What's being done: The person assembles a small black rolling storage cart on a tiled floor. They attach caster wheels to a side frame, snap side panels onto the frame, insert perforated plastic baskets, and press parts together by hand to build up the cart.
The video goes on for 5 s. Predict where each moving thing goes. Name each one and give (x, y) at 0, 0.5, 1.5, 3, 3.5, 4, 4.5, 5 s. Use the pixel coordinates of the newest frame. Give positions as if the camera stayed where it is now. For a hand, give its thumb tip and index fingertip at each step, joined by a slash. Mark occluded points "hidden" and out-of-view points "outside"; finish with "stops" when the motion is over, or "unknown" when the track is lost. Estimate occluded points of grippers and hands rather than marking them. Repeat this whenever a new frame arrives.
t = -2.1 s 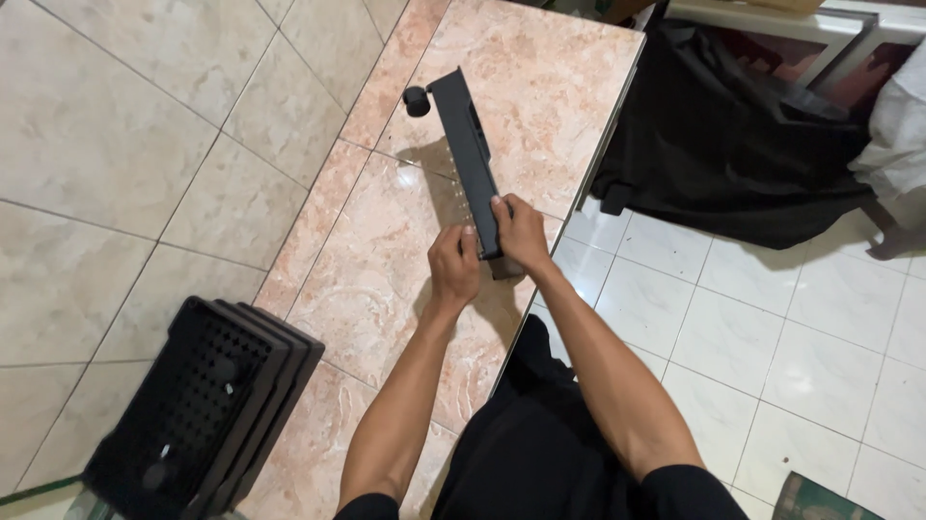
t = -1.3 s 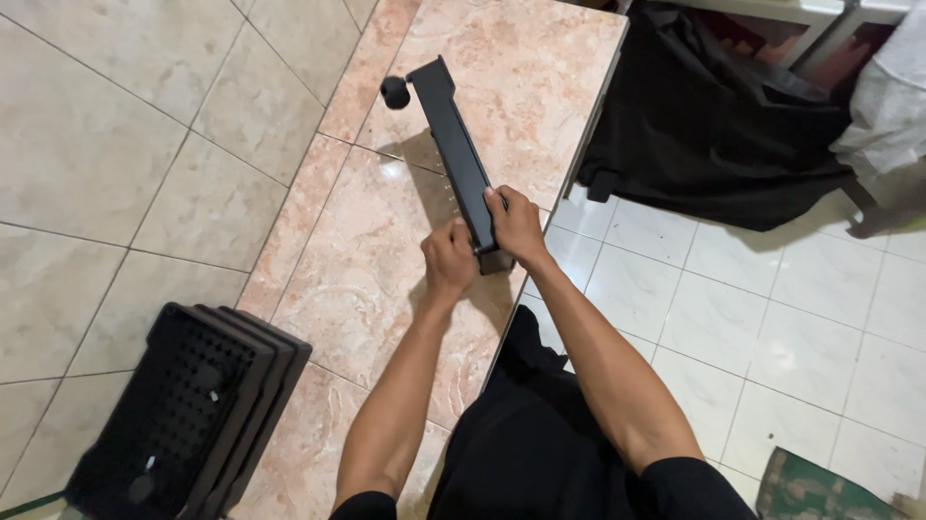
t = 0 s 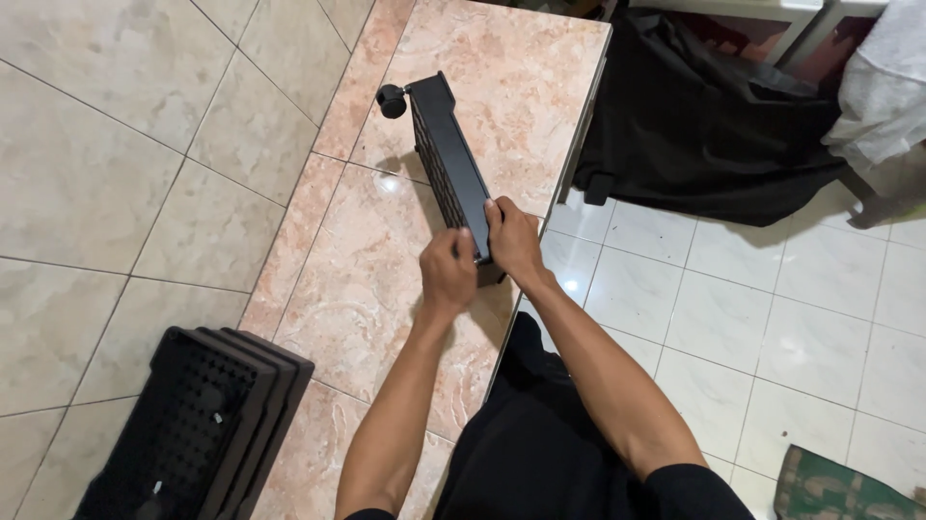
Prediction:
black perforated plastic basket with casters: (450, 168) (442, 169) (423, 182) (394, 231) (390, 238) (383, 241) stops
black caster wheel: (149, 508) (149, 508) (149, 508) (149, 508) (149, 508) (149, 508) (149, 508) (169, 494)
black caster wheel: hidden hidden (423, 272) hidden hidden (346, 328) stops
left hand: (462, 226)/(465, 240) (452, 227)/(460, 243) (440, 253)/(429, 255) (326, 284)/(369, 274) (340, 294)/(337, 294) (313, 392)/(304, 386) (219, 484)/(210, 483) (200, 480)/(149, 483)
right hand: (488, 201)/(489, 215) (482, 202)/(483, 215) (458, 208)/(450, 224) (446, 291)/(451, 277) (431, 316)/(435, 297) (354, 344)/(358, 334) (277, 435)/(285, 427) (241, 466)/(248, 458)

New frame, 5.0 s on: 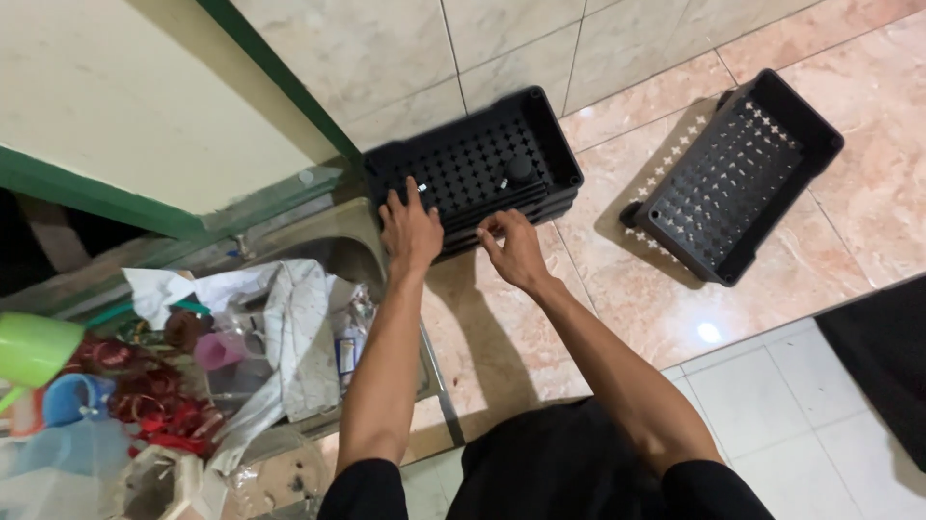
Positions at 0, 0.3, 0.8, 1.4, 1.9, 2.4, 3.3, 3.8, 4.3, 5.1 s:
black caster wheel: (419, 201) (423, 202) (480, 232) (568, 288) (571, 287) (557, 281) (576, 286) (577, 293) (583, 304) (593, 282)
left hand: (434, 211)/(408, 179) (433, 209)/(416, 186) (479, 253)/(475, 212) (537, 269)/(569, 281) (585, 297)/(582, 261) (575, 299)/(559, 262) (586, 302)/(580, 272) (597, 312)/(586, 265) (605, 319)/(592, 278) (609, 281)/(609, 267)
right hand: (481, 231)/(486, 230) (485, 237)/(490, 235) (494, 238)/(489, 208) (593, 275)/(582, 266) (593, 273)/(587, 262) (589, 272)/(586, 261) (607, 263)/(592, 267) (624, 264)/(597, 279) (609, 278)/(610, 300) (691, 269)/(686, 291)

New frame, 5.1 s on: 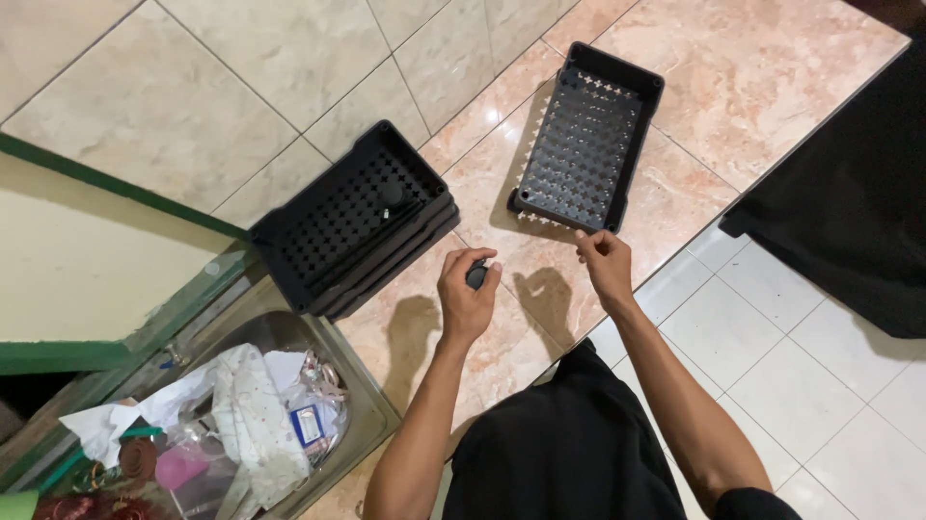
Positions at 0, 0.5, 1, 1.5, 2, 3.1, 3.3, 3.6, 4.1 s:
black perforated plastic basket with casters: (589, 140) (588, 140) (578, 135) (562, 135) (565, 125) (590, 159) (571, 182) (572, 202) (562, 243)
black caster wheel: (477, 273) (524, 238) (526, 231) (499, 231) (496, 229) (478, 176) (482, 163) (491, 148) (527, 155)
left hand: (496, 267)/(492, 255) (540, 240)/(530, 218) (542, 228)/(524, 204) (516, 223)/(489, 199) (516, 214)/(478, 195) (492, 155)/(484, 148) (501, 145)/(484, 139) (509, 130)/(495, 123) (551, 148)/(548, 136)
right hand: (578, 231)/(583, 252) (615, 243)/(601, 202) (595, 223)/(587, 213) (546, 214)/(543, 202) (504, 184)/(504, 175) (541, 141)/(546, 149) (543, 147)/(544, 150) (548, 156)/(548, 160) (560, 201)/(557, 209)

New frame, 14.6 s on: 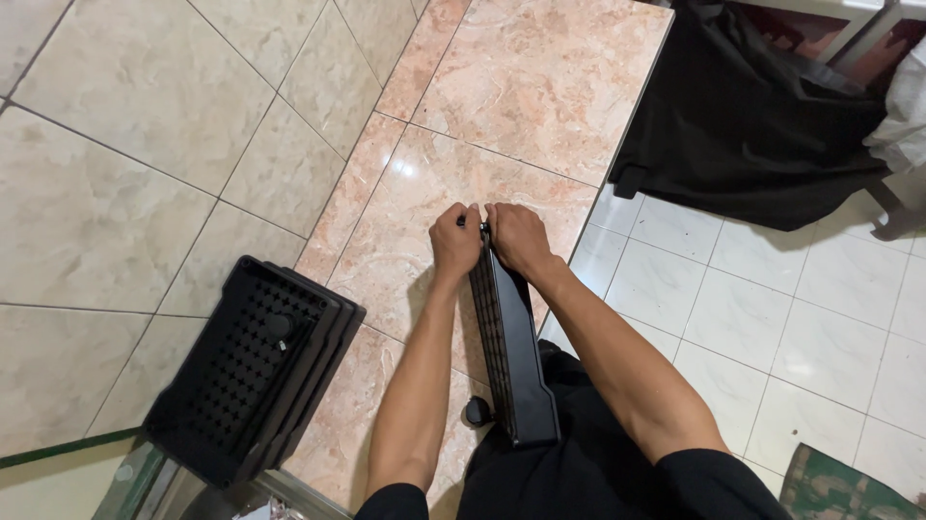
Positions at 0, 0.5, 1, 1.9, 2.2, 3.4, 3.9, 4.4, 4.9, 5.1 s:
right hand: (491, 207)/(496, 225) (486, 211)/(493, 223) (492, 253)/(488, 212) (484, 248)/(480, 219) stops

